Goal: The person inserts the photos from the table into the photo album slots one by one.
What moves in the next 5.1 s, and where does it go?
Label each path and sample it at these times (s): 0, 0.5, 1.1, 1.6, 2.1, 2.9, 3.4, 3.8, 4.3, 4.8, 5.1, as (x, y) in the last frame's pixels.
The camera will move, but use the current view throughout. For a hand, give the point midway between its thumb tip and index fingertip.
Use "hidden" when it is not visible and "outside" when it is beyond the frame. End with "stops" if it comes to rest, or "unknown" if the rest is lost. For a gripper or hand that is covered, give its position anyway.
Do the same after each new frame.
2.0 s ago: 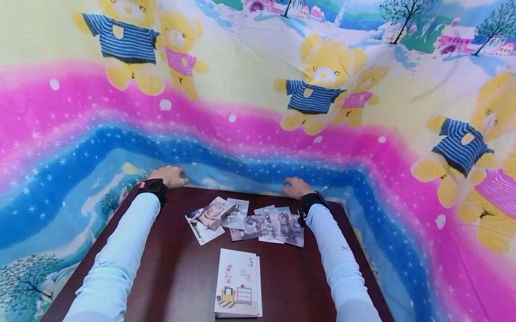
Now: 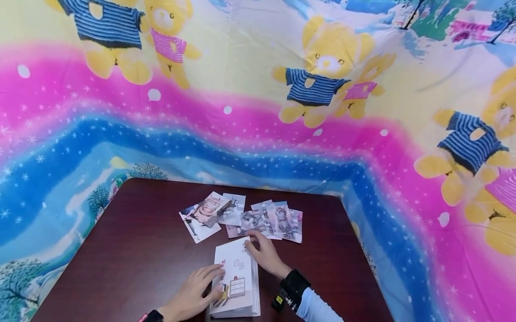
white photo album: (235, 281) (226, 281) (210, 282) stops
orange kitten photo: (211, 209) (211, 209) (211, 209) (211, 209) (211, 209) (211, 209) (211, 208) (210, 207) (203, 209) (217, 239) (220, 253)
left hand: (224, 279) (196, 248) (176, 263) (193, 275) (194, 230) (197, 216) (198, 216) (195, 210) (192, 218) (201, 260) (208, 266)
right hand: (246, 237) (207, 267) (217, 296) (214, 296) (215, 297) (228, 295) (228, 296) (230, 295) (230, 285) (234, 247) (235, 252)

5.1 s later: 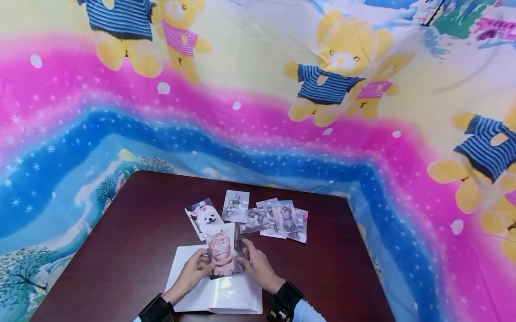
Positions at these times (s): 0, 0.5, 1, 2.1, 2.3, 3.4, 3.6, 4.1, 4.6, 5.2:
orange kitten photo: (225, 250) (235, 251) (238, 225) (239, 226) (242, 228) (244, 227) (240, 230) (238, 234) (235, 247) (233, 257)
left hand: (212, 262) (219, 256) (228, 272) (228, 271) (228, 271) (228, 268) (228, 267) (228, 268) (226, 291) (225, 296)
right hand: (240, 250) (249, 237) (252, 210) (254, 216) (256, 217) (259, 219) (256, 222) (250, 220) (245, 227) (241, 236)

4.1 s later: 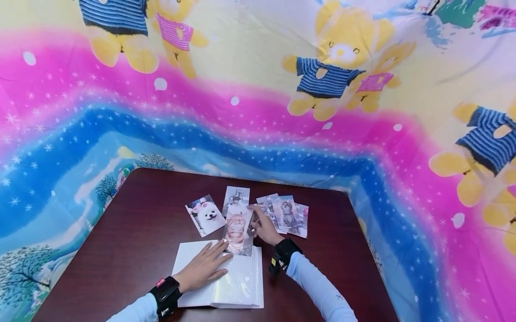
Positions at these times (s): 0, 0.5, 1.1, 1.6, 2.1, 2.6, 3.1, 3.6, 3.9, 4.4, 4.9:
orange kitten photo: (238, 231) (235, 243) (234, 253) (233, 264) (231, 270) (226, 270) hidden hidden hidden hidden hidden
left hand: (229, 264) (227, 287) (226, 292) (225, 293) (225, 292) (220, 266) (190, 236) (194, 259) (194, 251) (194, 215) (195, 214)
right hand: (250, 216) (245, 224) (241, 233) (240, 243) (239, 248) (235, 234) (199, 271) (204, 284) (225, 272) (240, 273) (239, 274)

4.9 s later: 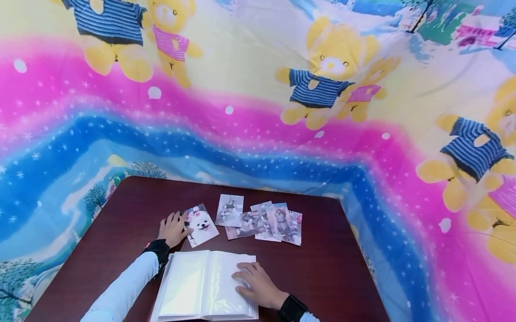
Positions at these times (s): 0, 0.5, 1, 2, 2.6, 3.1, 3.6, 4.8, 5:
white puppy photo: (199, 224) (198, 225) (197, 228) (188, 221) (197, 220) (217, 239) (225, 247) (230, 227) (232, 227)
left hand: (189, 222) (188, 222) (187, 222) (171, 211) (185, 211) (206, 227) (211, 236) (226, 277) (226, 278)
right hand: (234, 284) (234, 284) (234, 284) (233, 284) (233, 272) (232, 243) (237, 257) (246, 216) (248, 216)

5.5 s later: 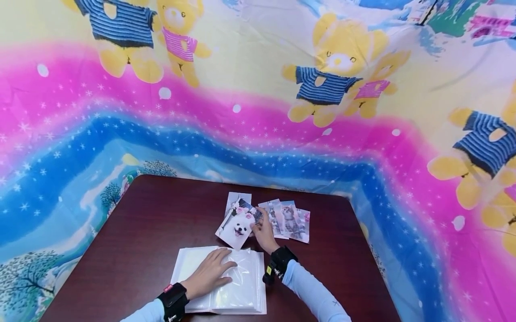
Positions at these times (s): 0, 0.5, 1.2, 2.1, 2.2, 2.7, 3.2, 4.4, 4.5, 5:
white puppy photo: (238, 224) (243, 231) (239, 239) (236, 268) (236, 270) (235, 276) (232, 274) hidden hidden hidden
left hand: (233, 273) (233, 273) (233, 270) (234, 270) (233, 270) (233, 269) (232, 260) (191, 247) (190, 248) (190, 252)
right hand: (254, 216) (257, 218) (249, 224) (244, 240) (244, 242) (243, 246) (243, 238) (201, 287) stops

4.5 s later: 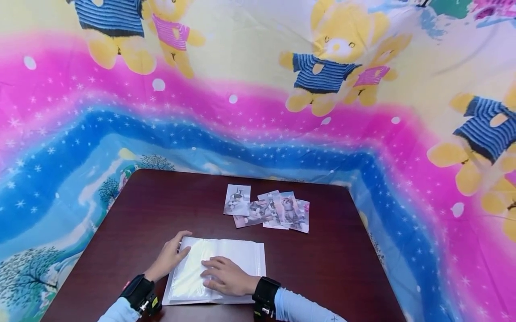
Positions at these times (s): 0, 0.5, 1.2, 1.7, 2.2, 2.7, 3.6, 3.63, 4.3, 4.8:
pale photo of a gray-and-white pet: (237, 199) (237, 199) (237, 199) (237, 199) (237, 199) (237, 199) (240, 198) (239, 198) (229, 201) (228, 221)
left hand: (190, 241) (190, 245) (189, 246) (201, 241) (226, 211) (227, 209) (228, 210) (228, 209) (213, 214) (212, 239)
right hand: (203, 281) (204, 283) (213, 279) (242, 260) (243, 260) (243, 260) (243, 260) (243, 260) (241, 250) (240, 235)

